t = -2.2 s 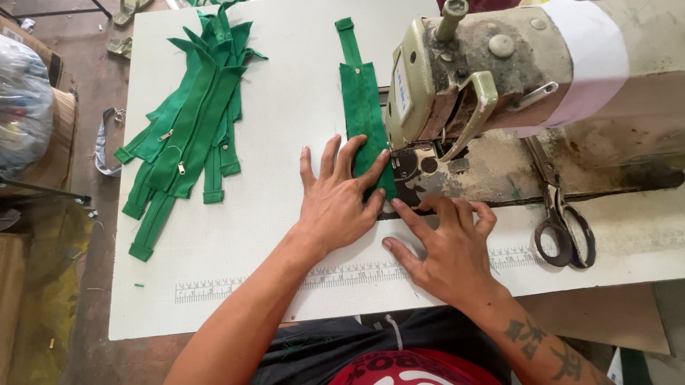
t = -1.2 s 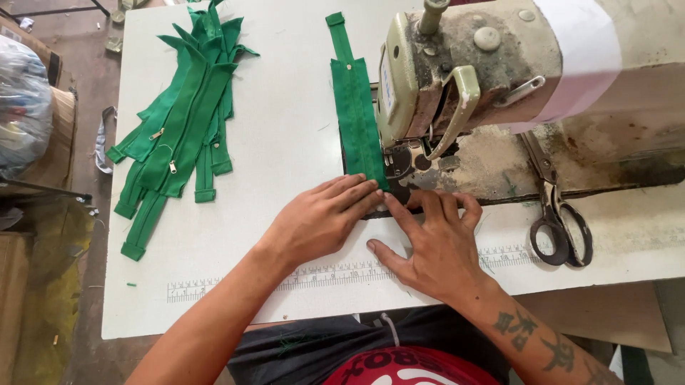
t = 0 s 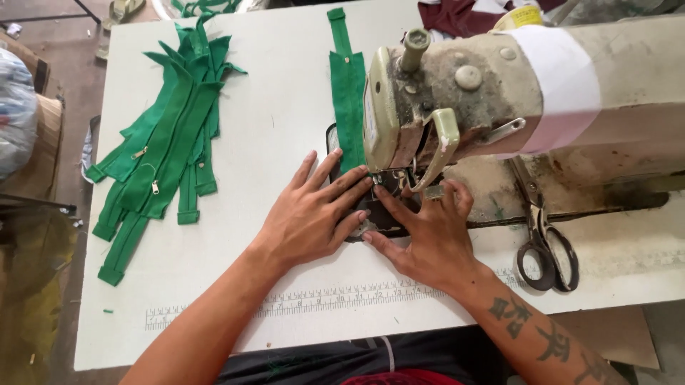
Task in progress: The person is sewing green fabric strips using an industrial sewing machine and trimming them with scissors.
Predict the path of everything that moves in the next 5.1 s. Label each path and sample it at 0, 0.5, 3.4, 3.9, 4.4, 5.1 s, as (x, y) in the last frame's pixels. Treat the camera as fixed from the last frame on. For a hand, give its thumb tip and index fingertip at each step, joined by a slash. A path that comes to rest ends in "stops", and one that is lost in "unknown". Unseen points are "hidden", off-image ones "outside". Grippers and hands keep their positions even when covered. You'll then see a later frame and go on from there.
green zipper strip: (348, 102) (346, 105) (314, 66) (306, 68) (284, 68) (256, 191)
large black-handled scissors: (537, 225) (537, 225) (537, 225) (537, 225) (537, 225) (519, 314)
left hand: (368, 212)/(375, 179) (372, 217)/(372, 180) (369, 133)/(364, 87) (359, 121)/(356, 76) (337, 119)/(328, 69) (328, 287)/(320, 249)
right hand: (369, 237)/(375, 190) (381, 222)/(386, 190) unknown

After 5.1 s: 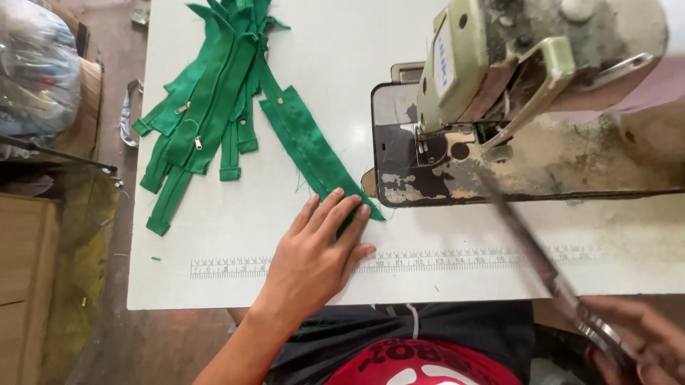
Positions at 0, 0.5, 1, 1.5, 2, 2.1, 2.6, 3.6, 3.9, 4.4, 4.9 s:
green zipper strip: (307, 148) (317, 162) (317, 159) (329, 183) (358, 221) (361, 228) (361, 223) (356, 220) (355, 219) stops
large black-handled scissors: (565, 291) (466, 331) (465, 331) (492, 319) (506, 373) (492, 367) (475, 341) (433, 292) (430, 285) (424, 274) (421, 269)
left hand: (374, 247)/(367, 209) (385, 274)/(376, 222) (385, 277)/(376, 220) (397, 303)/(391, 247) (411, 285)/(355, 198) (417, 289)/(358, 203) (423, 293)/(353, 206) (424, 299)/(344, 205) (422, 296)/(345, 206) stops
right hand: (598, 373)/(586, 300) outside/(491, 351) outside/(485, 345) outside/(514, 336) outside outside outside/(501, 362) (465, 362)/(454, 308) (459, 356)/(448, 301) (444, 344)/(438, 285) (435, 342)/(430, 276)

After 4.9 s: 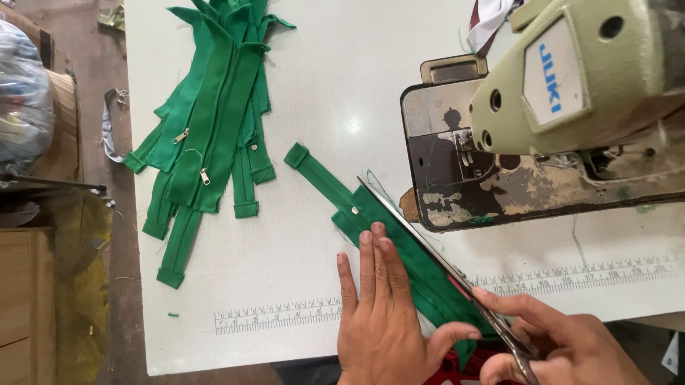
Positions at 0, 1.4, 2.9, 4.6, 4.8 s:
green zipper strip: (394, 255) (399, 280) (399, 284) (346, 308) (221, 243)
large black-handled scissors: (467, 289) hidden (499, 337) hidden outside
left hand: (482, 331)/(386, 240) (454, 325)/(381, 257) (460, 326)/(365, 256) (311, 249)/(295, 230) (199, 120)/(170, 44)

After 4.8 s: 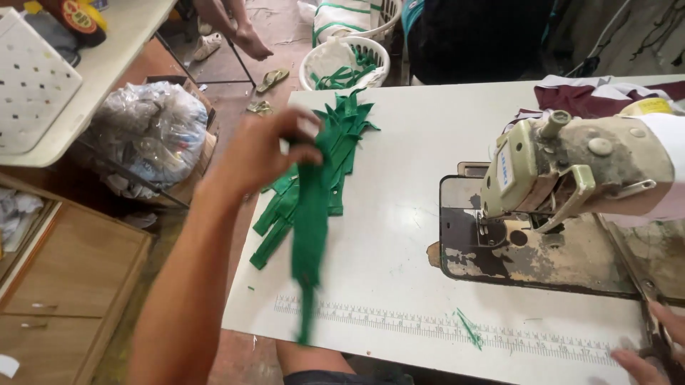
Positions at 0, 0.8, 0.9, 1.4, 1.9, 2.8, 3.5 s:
green zipper strip: (310, 230) (316, 192) (316, 192) hidden hidden hidden hidden
large black-handled scissors: (648, 297) (663, 282) stops
pile of green zipper strips: (330, 160) (321, 174) (321, 174) (328, 169) (330, 168) (339, 173) (333, 170)
left hand: (322, 164)/(323, 130) (314, 171)/(301, 160) (308, 163)/(301, 157) (333, 162)/(311, 145) (316, 137)/(311, 134) (370, 125)/(330, 94) (471, 255)/(463, 224)
right hand: (584, 337)/(622, 285) (522, 335)/(540, 314) (519, 339)/(538, 312) (519, 341)/(538, 311) (516, 338)/(535, 310) (532, 345)/(553, 326) (579, 365)/(599, 342)

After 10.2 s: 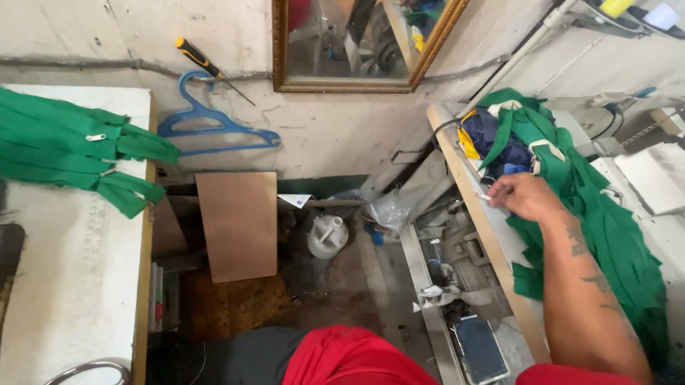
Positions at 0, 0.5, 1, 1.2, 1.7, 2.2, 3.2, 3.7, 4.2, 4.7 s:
right hand: (503, 201)/(489, 200) (495, 215)/(495, 198) (350, 221)/(338, 210) outside outside outside outside outside outside outside

